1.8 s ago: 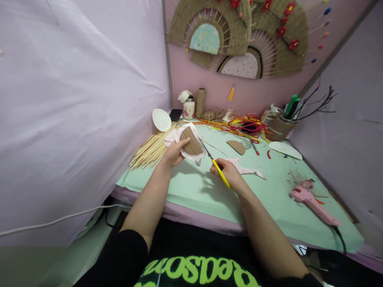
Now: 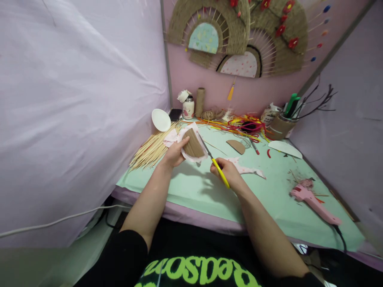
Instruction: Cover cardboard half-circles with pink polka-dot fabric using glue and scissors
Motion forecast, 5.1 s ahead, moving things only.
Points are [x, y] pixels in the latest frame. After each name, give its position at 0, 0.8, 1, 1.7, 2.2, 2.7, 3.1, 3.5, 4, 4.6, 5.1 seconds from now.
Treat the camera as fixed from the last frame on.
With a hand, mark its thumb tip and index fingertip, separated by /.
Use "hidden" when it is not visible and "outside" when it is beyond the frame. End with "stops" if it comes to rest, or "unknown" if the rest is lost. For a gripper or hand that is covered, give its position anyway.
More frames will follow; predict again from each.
yellow-handled scissors: [214, 161] [214, 160] [214, 160] [215, 160] [215, 160] [215, 160] [215, 160] [222, 155] [217, 159] hidden hidden
cardboard half-circle backed with pink polka-dot fabric: [194, 144] [196, 147] [196, 147] [196, 149] [196, 149] [195, 151] [196, 152] [195, 151] [194, 145] [209, 162] [208, 162]
left hand: [191, 136]/[193, 134] [195, 139]/[197, 137] [195, 139]/[197, 137] [196, 141]/[198, 140] [196, 141]/[198, 140] [197, 143]/[199, 144] [198, 145]/[200, 145] [197, 143]/[199, 143] [195, 142]/[193, 136] [215, 159]/[214, 152] [215, 160]/[215, 154]
right hand: [209, 168]/[214, 170] [210, 167]/[216, 170] [210, 166]/[217, 171] [210, 167]/[215, 169] [210, 166]/[216, 170] [210, 166]/[215, 169] [209, 165]/[217, 169] [215, 157]/[222, 165] [222, 163]/[222, 164] [218, 153]/[216, 160] [216, 155]/[216, 162]

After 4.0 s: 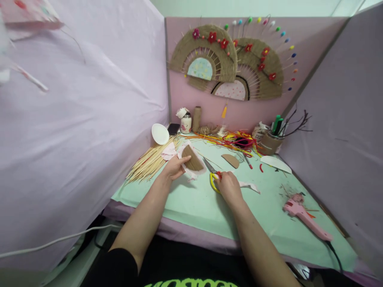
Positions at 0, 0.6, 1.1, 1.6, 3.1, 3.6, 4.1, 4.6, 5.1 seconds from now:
cardboard half-circle backed with pink polka-dot fabric: [191, 159] [206, 176] [205, 176] [208, 180] [208, 182] [207, 183] [207, 177] [198, 160] [183, 154]
left hand: [193, 156]/[191, 150] [211, 173]/[211, 166] [212, 174]/[211, 168] [213, 178]/[211, 170] [212, 177]/[207, 170] [211, 177]/[207, 170] [210, 173]/[207, 159] [203, 159]/[203, 156] [188, 152]/[188, 150]
right hand: [218, 177]/[219, 178] [214, 168]/[213, 174] [212, 170]/[212, 176] [216, 166]/[212, 170] [218, 168]/[216, 171] [215, 171]/[216, 169] [215, 168]/[216, 169] [213, 167]/[216, 168] [221, 182]/[222, 180]

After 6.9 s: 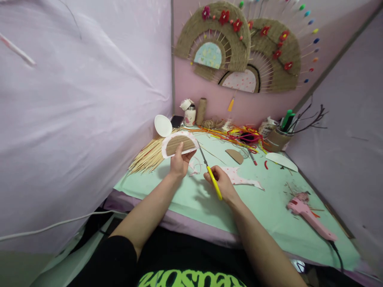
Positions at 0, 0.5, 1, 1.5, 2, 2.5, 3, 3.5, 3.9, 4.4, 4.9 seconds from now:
left hand: [183, 142]/[182, 139] [184, 142]/[182, 140] [184, 142]/[182, 140] [184, 142]/[183, 140] [184, 142]/[182, 140] [183, 141]/[183, 140] [186, 142]/[185, 141] [190, 144]/[189, 142] [190, 144]/[190, 142] [187, 143]/[187, 141] [186, 143]/[185, 141]

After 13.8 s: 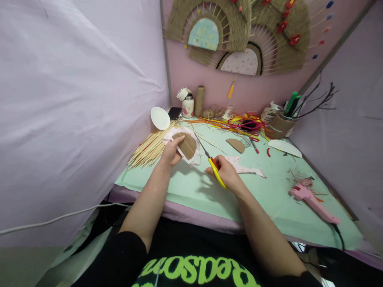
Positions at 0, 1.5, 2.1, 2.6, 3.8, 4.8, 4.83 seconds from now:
left hand: [186, 136]/[186, 134] [189, 138]/[192, 137] [188, 141]/[191, 142] [188, 142]/[191, 143] [189, 144]/[190, 146] [187, 143]/[188, 143] [187, 143]/[188, 143]

